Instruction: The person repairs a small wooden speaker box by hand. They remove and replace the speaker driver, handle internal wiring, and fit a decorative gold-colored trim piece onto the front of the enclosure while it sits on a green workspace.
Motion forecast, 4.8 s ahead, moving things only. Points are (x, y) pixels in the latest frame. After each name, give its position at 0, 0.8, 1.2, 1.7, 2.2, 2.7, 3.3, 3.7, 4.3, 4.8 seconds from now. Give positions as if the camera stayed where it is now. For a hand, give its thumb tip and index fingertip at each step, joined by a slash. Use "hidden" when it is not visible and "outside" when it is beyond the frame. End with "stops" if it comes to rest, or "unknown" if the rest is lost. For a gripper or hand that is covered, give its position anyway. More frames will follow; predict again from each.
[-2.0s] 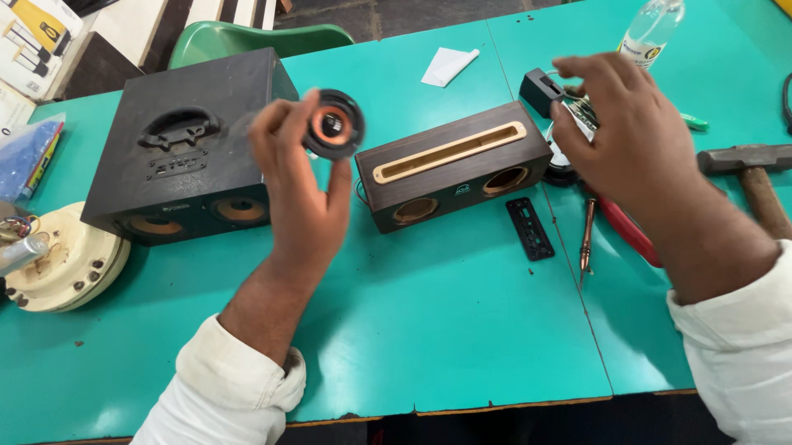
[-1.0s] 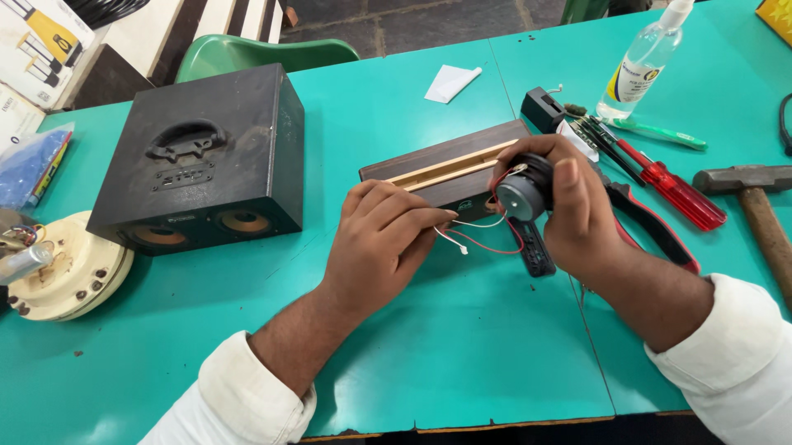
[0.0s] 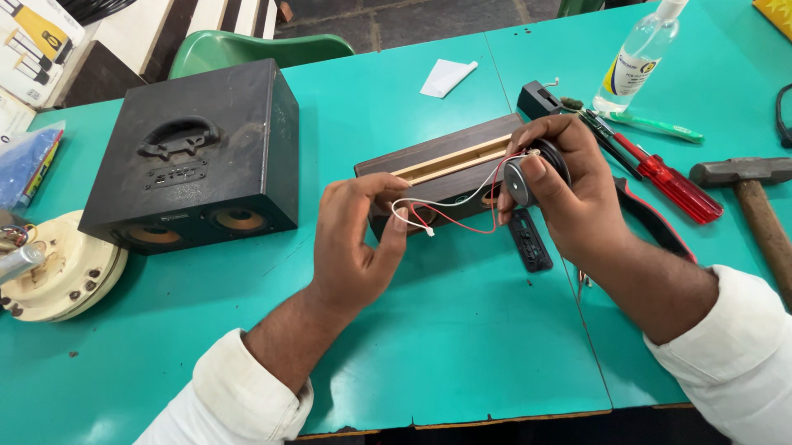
wooden speaker box: (443, 171) (449, 180) (461, 169) (457, 169) (456, 170) (451, 169) (473, 170) (474, 166) (495, 162) (480, 159)
speaker driver with orange cone and wires: (532, 177) (538, 201) (532, 206) (509, 212) (500, 208) (503, 231) (540, 228) (531, 203) (516, 216) (482, 220)
left hand: (399, 210)/(401, 184) (399, 223)/(390, 151) (403, 190)/(391, 174) (416, 201)/(413, 166) (429, 212)/(422, 164) (421, 212)/(431, 203) (452, 248)/(445, 185) (442, 230)/(452, 185) (460, 259)/(460, 212) (455, 247)/(449, 218)
right hand: (531, 164)/(526, 144) (506, 219)/(555, 160) (489, 243)/(541, 166) (498, 251)/(515, 175) (483, 248)/(503, 173) (490, 267)/(498, 198) (579, 168)/(504, 214) (543, 145)/(493, 196) (525, 152)/(477, 213) (493, 190)/(472, 195)

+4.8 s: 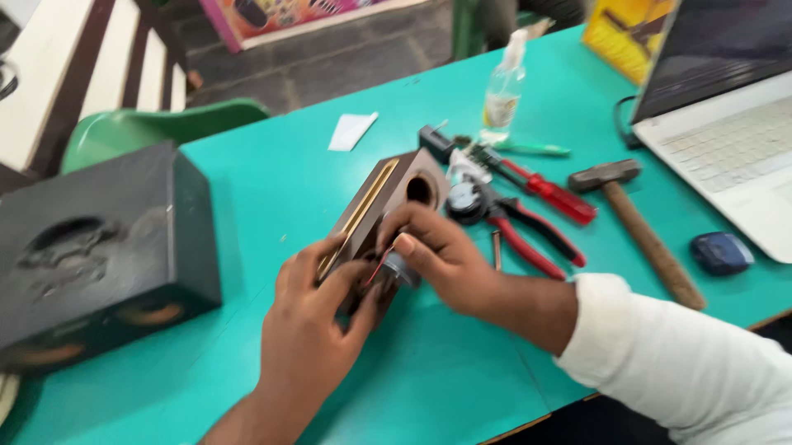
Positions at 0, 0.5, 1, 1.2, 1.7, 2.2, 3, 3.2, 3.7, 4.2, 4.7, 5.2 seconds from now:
wooden speaker box: (386, 210) (379, 210) (382, 206) (384, 202) (381, 200) (384, 202) (383, 206) (384, 206) (386, 209) (386, 231) stops
speaker driver with orange cone and wires: (401, 265) (417, 250) (407, 253) (405, 259) (396, 256) (382, 256) (384, 255) (382, 256) (369, 257) (350, 257) (354, 265) (362, 270)
left hand: (380, 295)/(370, 268) (364, 278)/(367, 246) (396, 305)/(373, 233) (396, 304)/(373, 231) (371, 281)/(365, 226) (350, 268)/(355, 222) (359, 271)/(358, 224) (358, 272)/(359, 223) (338, 268)/(349, 221) (308, 252)/(338, 222) (331, 269)/(345, 229) (346, 288)/(354, 231)
right hand: (406, 235)/(389, 241) (408, 227)/(403, 225) (378, 284)/(401, 222) (376, 293)/(394, 226) (383, 294)/(386, 227) (387, 295)/(372, 231) (388, 292)/(399, 226) (388, 292)/(393, 227) (386, 285)/(367, 226) (386, 288)/(365, 211) (387, 277)/(368, 213) (385, 271)/(366, 224)

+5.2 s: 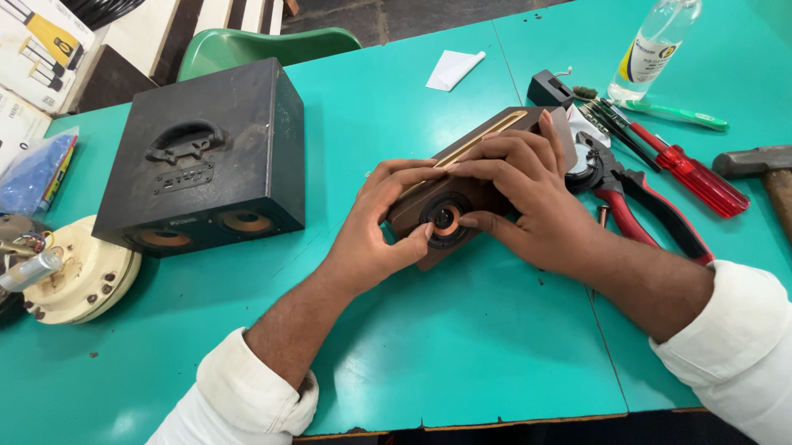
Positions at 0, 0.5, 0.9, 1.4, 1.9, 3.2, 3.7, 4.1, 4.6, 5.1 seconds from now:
wooden speaker box: (476, 179) (478, 179) (481, 179) (467, 183) (464, 188) (463, 187) (463, 184) (461, 175) (437, 142) (439, 147)
speaker driver with orange cone and wires: (444, 219) (445, 219) (446, 221) (428, 214) (424, 217) (425, 217) (423, 209) (422, 200) (395, 169) (398, 174)
speaker driver with silver magnet: (582, 167) (582, 167) (582, 167) (582, 167) (582, 167) (582, 167) (582, 167) (575, 166) (569, 166) (565, 165)
left hand: (427, 234)/(442, 176) (430, 239)/(438, 165) (435, 243)/(438, 165) (412, 224)/(416, 161) (414, 223)/(422, 173) (415, 230)/(419, 169) (411, 224)/(411, 163) (429, 266)/(406, 151) (408, 216)/(379, 135) (412, 220)/(383, 138)
right hand: (467, 224)/(455, 170) (462, 217)/(455, 172) (461, 210)/(455, 176) (458, 237)/(447, 168) (454, 228)/(441, 172) (447, 231)/(440, 173) (462, 243)/(454, 153) (474, 223)/(466, 132) (555, 177)/(547, 171) (557, 186)/(553, 144)

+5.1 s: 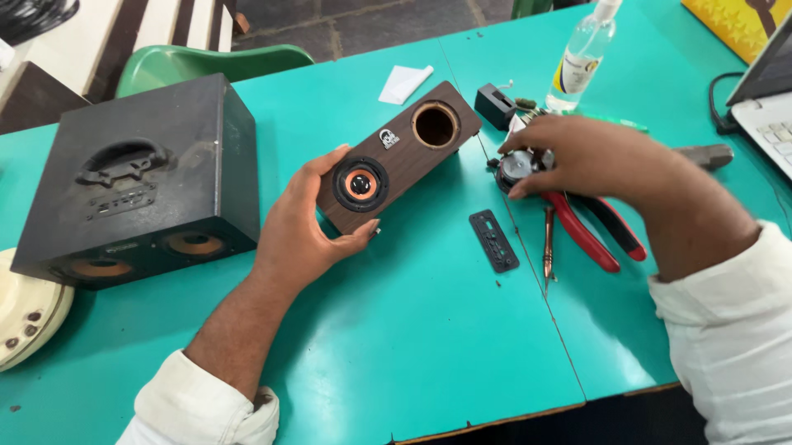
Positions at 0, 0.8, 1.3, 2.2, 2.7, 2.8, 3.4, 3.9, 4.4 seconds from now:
speaker driver with orange cone and wires: (360, 184) (364, 185) (365, 189) (371, 196) (374, 201) stops
speaker driver with silver magnet: (517, 169) (504, 195) (487, 191) hidden hidden hidden hidden hidden hidden
left hand: (377, 229)/(343, 149) (379, 232)/(346, 151) (381, 235)/(348, 154) (388, 240)/(351, 160) (390, 242)/(354, 160) stops
right hand: (512, 189)/(506, 150) (494, 186)/(491, 182) (484, 157)/(479, 150) (396, 165)/(387, 158) (416, 184)/(382, 171) (412, 184)/(380, 171) (386, 184)/(387, 167) (403, 182)/(387, 168) (400, 181)/(392, 168)

